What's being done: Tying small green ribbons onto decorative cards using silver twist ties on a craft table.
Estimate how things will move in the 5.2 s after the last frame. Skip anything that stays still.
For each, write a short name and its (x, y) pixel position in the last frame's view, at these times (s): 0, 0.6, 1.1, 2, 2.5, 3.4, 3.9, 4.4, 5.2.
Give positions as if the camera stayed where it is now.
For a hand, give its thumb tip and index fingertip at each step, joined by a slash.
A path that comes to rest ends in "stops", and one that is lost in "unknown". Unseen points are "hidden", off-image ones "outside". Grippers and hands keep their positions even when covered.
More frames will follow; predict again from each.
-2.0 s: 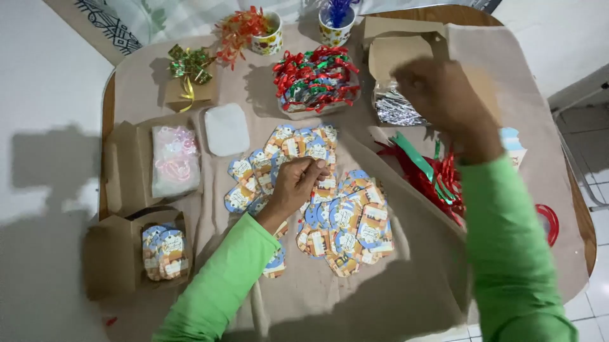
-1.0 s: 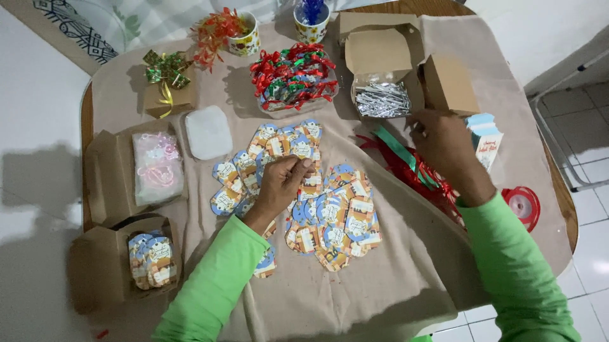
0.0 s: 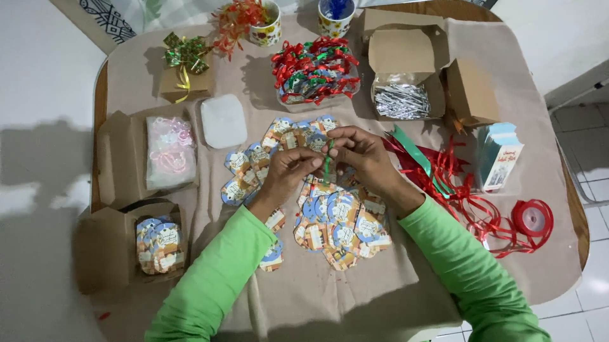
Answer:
small green ribbon: (327, 161) (329, 163) (327, 157) (319, 160) (323, 158) (320, 151) (324, 145) (319, 147) (320, 164)
left hand: (319, 159)/(326, 161) (327, 166)/(328, 168) (322, 169)/(321, 167) (319, 164)/(319, 158) (318, 161)/(314, 146) (314, 154)/(307, 132) (325, 162)/(321, 153) (324, 159)/(321, 157) (318, 165)/(319, 159)
right hand: (330, 153)/(328, 133) (330, 150)/(331, 132) (334, 148)/(336, 130) (326, 166)/(324, 161) (328, 162)/(327, 161) (320, 162)/(319, 156) (324, 155)/(325, 151) (327, 157)/(326, 140) (330, 164)/(320, 145)

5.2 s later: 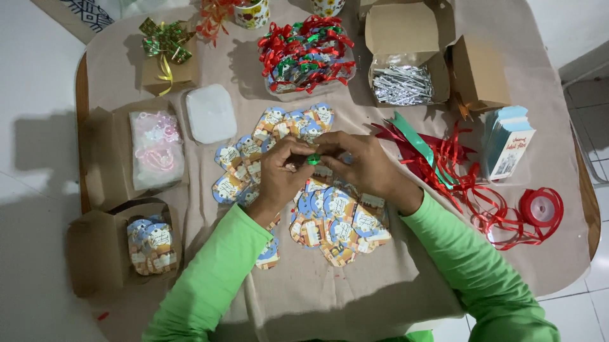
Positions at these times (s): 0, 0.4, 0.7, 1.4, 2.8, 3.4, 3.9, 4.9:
small green ribbon: (312, 160) (317, 147) (318, 144) (318, 151) (318, 159) (323, 158) (328, 154) (322, 148)
left hand: (312, 158)/(312, 153) (313, 155)/(312, 152) (318, 154)/(319, 153) (314, 157)/(312, 158) (314, 159)/(318, 155) (326, 164)/(326, 157) (322, 158)/(323, 152) (314, 152)/(316, 148)
right hand: (323, 158)/(312, 139) (321, 158)/(318, 135) (323, 156)/(320, 129) (323, 160)/(316, 130) (320, 162)/(319, 153) (323, 162)/(321, 146) (328, 162)/(323, 149) (403, 75)/(397, 73)

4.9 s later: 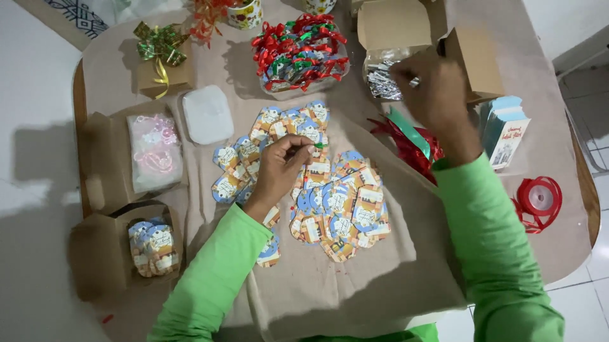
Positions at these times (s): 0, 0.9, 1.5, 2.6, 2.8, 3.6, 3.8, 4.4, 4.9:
small green ribbon: (319, 145) (315, 142) (311, 137) (312, 138) (313, 141) (311, 146) (312, 152) (312, 158) (311, 153)
silver twist tie: hidden hidden (366, 91) (311, 146) (312, 148) (308, 148) (307, 148) (308, 156) hidden
right hand: (396, 69)/(390, 68) (399, 70)/(400, 74) (372, 97)/(360, 85) (312, 149)/(327, 144) (312, 151)/(327, 146) (312, 153)/(320, 139) (314, 155)/(313, 142) (316, 157)/(310, 153) (315, 152)/(315, 152)

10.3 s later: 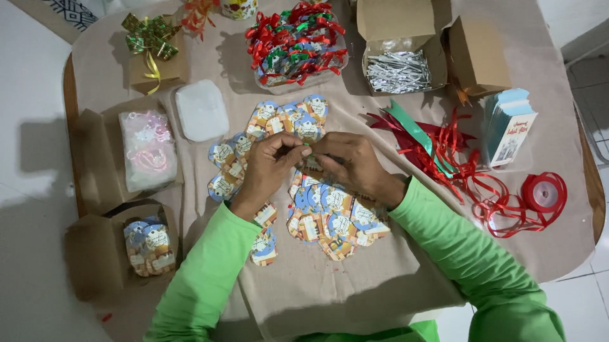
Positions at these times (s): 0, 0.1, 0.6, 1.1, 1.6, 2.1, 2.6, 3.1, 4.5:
small green ribbon: (308, 147) (308, 146) (296, 139) (291, 135) (279, 128) (282, 128) (282, 130) (294, 140) (308, 156)
blue and orange decorative card: (313, 163) (313, 163) (312, 162) (312, 163) (308, 123) (301, 135) (297, 148) (300, 166) (301, 181)
left hand: (306, 148)/(304, 151) (306, 147)/(304, 150) (286, 133)/(289, 139) (282, 131)/(286, 135) (268, 126)/(272, 130) (270, 127)/(274, 132) (270, 126)/(272, 130) (284, 137)/(288, 147) (305, 142)/(308, 149)
right hand: (313, 154)/(305, 154) (313, 152)/(306, 155) (313, 170)/(321, 152) (317, 160)/(319, 148) (325, 132)/(327, 129) (318, 142)/(319, 137) (312, 156)/(310, 149) (313, 149)/(310, 139) (309, 155)/(304, 148)

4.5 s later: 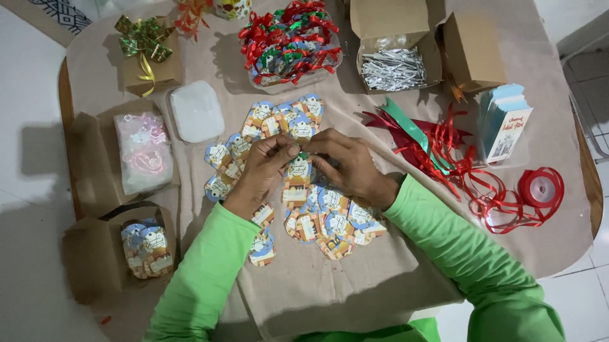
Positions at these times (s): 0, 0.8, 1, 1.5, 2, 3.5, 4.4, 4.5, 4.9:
blue and orange decorative card: (297, 180) (303, 184) (301, 182) (291, 172) (296, 164) (300, 174) (311, 179) stops
left hand: (301, 141)/(304, 148) (309, 149)/(307, 154) (306, 147)/(305, 151) (301, 146)/(296, 166) (303, 147)/(302, 162) (302, 139)/(301, 162) (311, 150)/(308, 152) stops
right hand: (304, 154)/(300, 147) (308, 158)/(306, 161) (307, 158)/(306, 153) (310, 158)/(304, 157) (303, 163)/(303, 159) (304, 159)/(305, 149) (311, 155)/(310, 158) (311, 155)/(312, 158) (315, 153)/(313, 152)

